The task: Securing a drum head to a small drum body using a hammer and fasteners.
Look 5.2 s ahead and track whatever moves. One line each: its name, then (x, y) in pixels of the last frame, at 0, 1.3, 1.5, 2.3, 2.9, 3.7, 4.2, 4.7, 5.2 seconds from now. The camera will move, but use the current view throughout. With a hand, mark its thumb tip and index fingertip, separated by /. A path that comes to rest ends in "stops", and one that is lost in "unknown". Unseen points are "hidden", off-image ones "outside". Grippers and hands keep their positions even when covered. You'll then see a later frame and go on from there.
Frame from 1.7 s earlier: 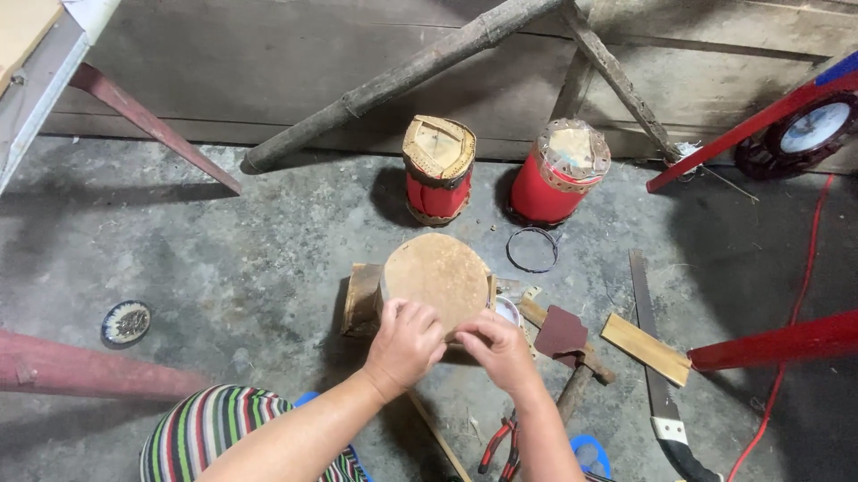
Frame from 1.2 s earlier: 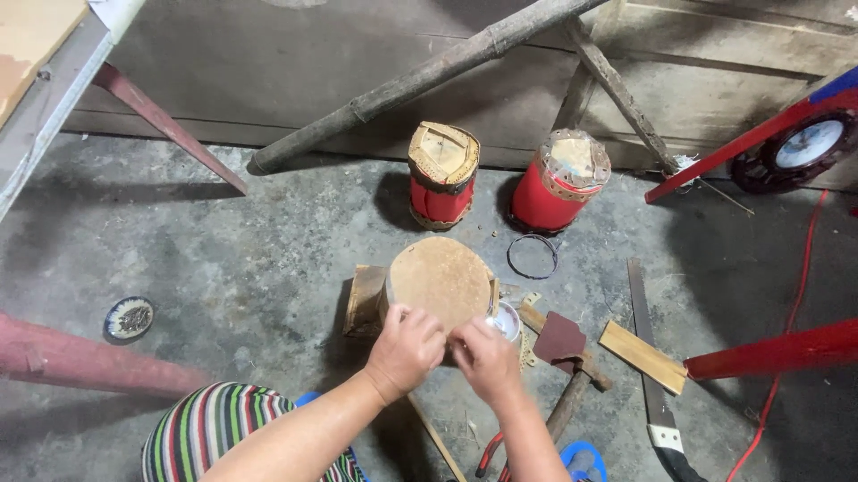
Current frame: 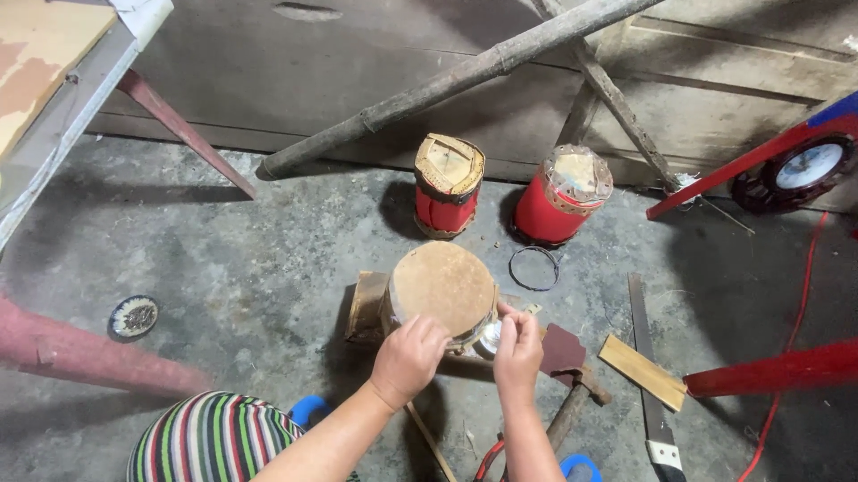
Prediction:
left hand: (447, 333)/(444, 338) (446, 342)/(432, 345) (445, 342)/(433, 347) (444, 337)/(438, 343) (433, 336)/(429, 348) (425, 344)/(413, 323) (413, 333)/(411, 336) (407, 345)/(410, 334) (412, 337)/(410, 338)
right hand: (510, 321)/(500, 322) (503, 321)/(496, 321) (502, 321)/(496, 323) (495, 321)/(491, 322) (450, 335)/(454, 336) (437, 334)/(440, 336) (423, 330)/(426, 339) (421, 327)/(424, 333) (416, 332)/(423, 343)

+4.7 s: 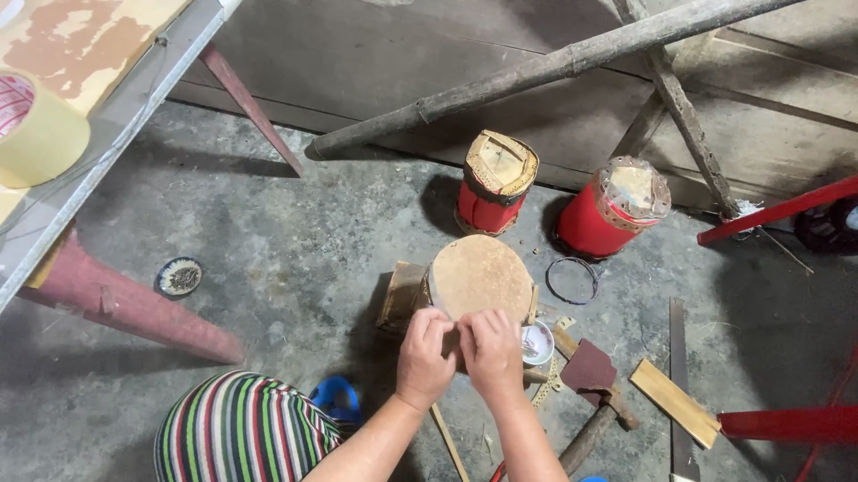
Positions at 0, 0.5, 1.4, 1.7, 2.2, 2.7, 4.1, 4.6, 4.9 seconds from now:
claw hammer with wooden handle: hidden hidden (595, 429) (597, 426) (634, 345) (545, 358) (523, 362) (528, 357) (531, 358)
left hand: (445, 340)/(451, 330) (451, 333)/(450, 334) (461, 328)/(453, 338) (459, 327)/(453, 335) (455, 329)/(451, 336) (453, 333)/(448, 339) (471, 318)/(452, 340) (475, 323)/(456, 335) (473, 331)/(460, 336)
right hand: (462, 324)/(464, 330) (457, 329)/(463, 341) (572, 452)/(604, 443) (584, 433)/(588, 444) (618, 339)/(626, 321) (538, 389)/(548, 363) (516, 389)/(538, 369) (517, 384)/(540, 371) (523, 384)/(538, 342)

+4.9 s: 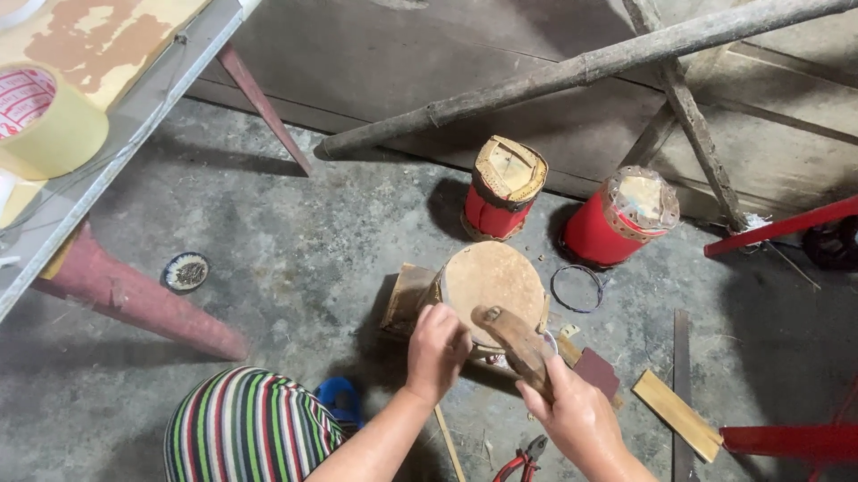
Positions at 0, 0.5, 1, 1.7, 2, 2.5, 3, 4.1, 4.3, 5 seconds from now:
small drum with tan hide head: (491, 292) (492, 292) (494, 294) (492, 296) (492, 293) (496, 286) (494, 292) (473, 291) (467, 293) (457, 292)
claw hammer with wooden handle: (531, 364) (524, 368) (525, 372) (626, 378) (597, 393) (582, 397) hidden (586, 413) stops
left hand: (474, 335)/(460, 340) (472, 325)/(459, 337) (473, 326)/(459, 342) (458, 329)/(455, 337) (453, 324)/(454, 331) (459, 305)/(454, 317) (442, 312)/(440, 319) (457, 258)/(451, 263) (447, 259)/(442, 265) (432, 254)/(422, 260)
right hand: (522, 390)/(538, 348) (517, 394)/(539, 379) (517, 396)/(538, 386) (614, 384)/(629, 389) (589, 400)/(602, 401) (577, 412)/(589, 411) (569, 290)/(565, 278) (519, 330)/(508, 317) (519, 328)/(516, 323) (505, 330)/(507, 310)

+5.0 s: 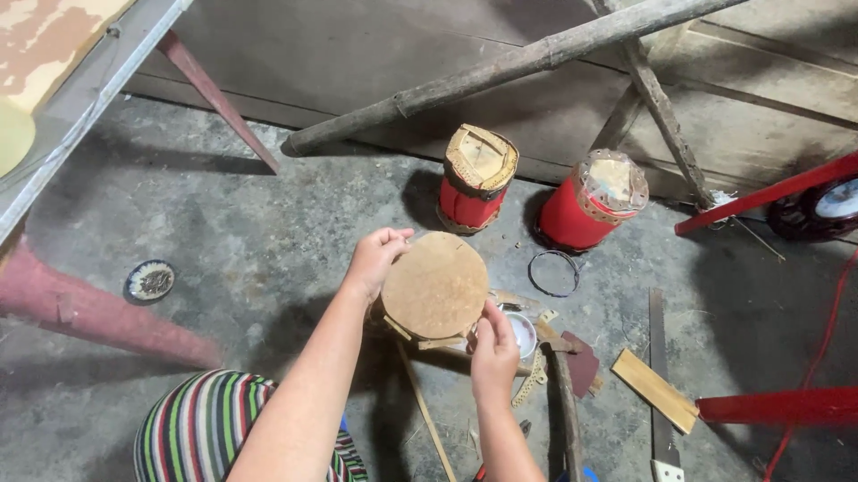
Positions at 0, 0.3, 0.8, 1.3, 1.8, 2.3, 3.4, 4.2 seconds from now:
left hand: (407, 249)/(397, 256) (407, 250)/(407, 254) (470, 320)/(467, 328) (467, 315)/(464, 320) (463, 318)/(460, 321) (464, 333)/(462, 321) (471, 327)/(457, 325) (456, 328)/(458, 331)
right hand: (484, 323)/(486, 302) (485, 324)/(483, 307) (486, 322)/(478, 308) (485, 325)/(481, 306) (480, 321)/(478, 303) (475, 315)/(475, 318) (495, 312)/(494, 318) (470, 315)/(478, 322)

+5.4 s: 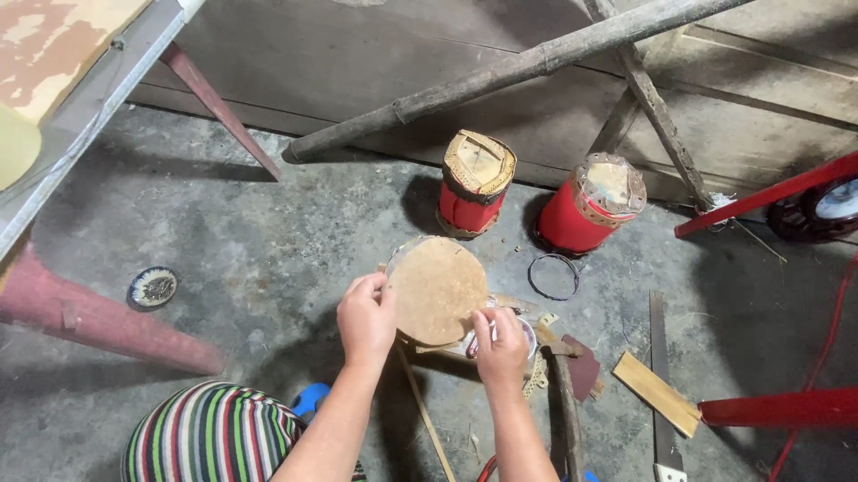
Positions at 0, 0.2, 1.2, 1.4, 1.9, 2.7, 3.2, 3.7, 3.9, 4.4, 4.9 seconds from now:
claw hammer with wooden handle: (567, 402) (567, 402) (567, 402) (567, 402) (572, 393) (578, 384) (637, 357) (530, 393) (521, 393) (523, 379) (518, 381)
left hand: (389, 288)/(387, 280) (390, 294)/(384, 278) (466, 321)/(465, 325) (466, 321)/(465, 323) (468, 320)/(466, 327) (469, 319)/(466, 327) (466, 319)/(465, 327) (470, 320)/(468, 326) (480, 321)/(470, 323) (465, 322)/(465, 329) (466, 320)/(464, 326)
right hand: (470, 313)/(472, 321) (469, 313)/(471, 321) (471, 315)/(474, 322) (469, 315)/(471, 321) (537, 319)/(534, 322) (571, 398)/(585, 388) (612, 344)/(611, 333) (508, 405)/(510, 394) (501, 405)/(503, 390) (505, 395)/(507, 376) (499, 402)/(503, 383)

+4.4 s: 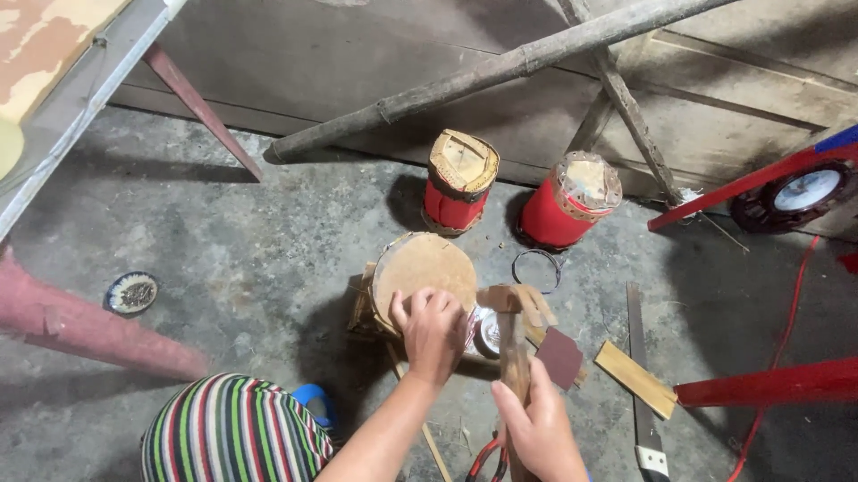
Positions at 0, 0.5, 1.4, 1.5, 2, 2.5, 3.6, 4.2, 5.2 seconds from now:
claw hammer with wooden handle: (515, 367) (511, 369) (509, 369) (500, 369) (501, 372) (500, 370) (513, 370) (531, 361) hidden
left hand: (457, 315)/(457, 322) (458, 314)/(456, 319) (472, 314)/(464, 313) (471, 310)/(465, 314) (465, 312)/(463, 308) (459, 311)/(460, 312) (445, 311)/(448, 331) (425, 279)/(436, 274) (486, 379)/(486, 377)
right hand: (498, 382)/(499, 366) (493, 390)/(495, 372) (492, 381)/(495, 361) (482, 384)/(486, 371) (482, 382)/(483, 370) (482, 381)/(487, 370) (495, 377)/(498, 357) (516, 368)/(517, 362) unknown

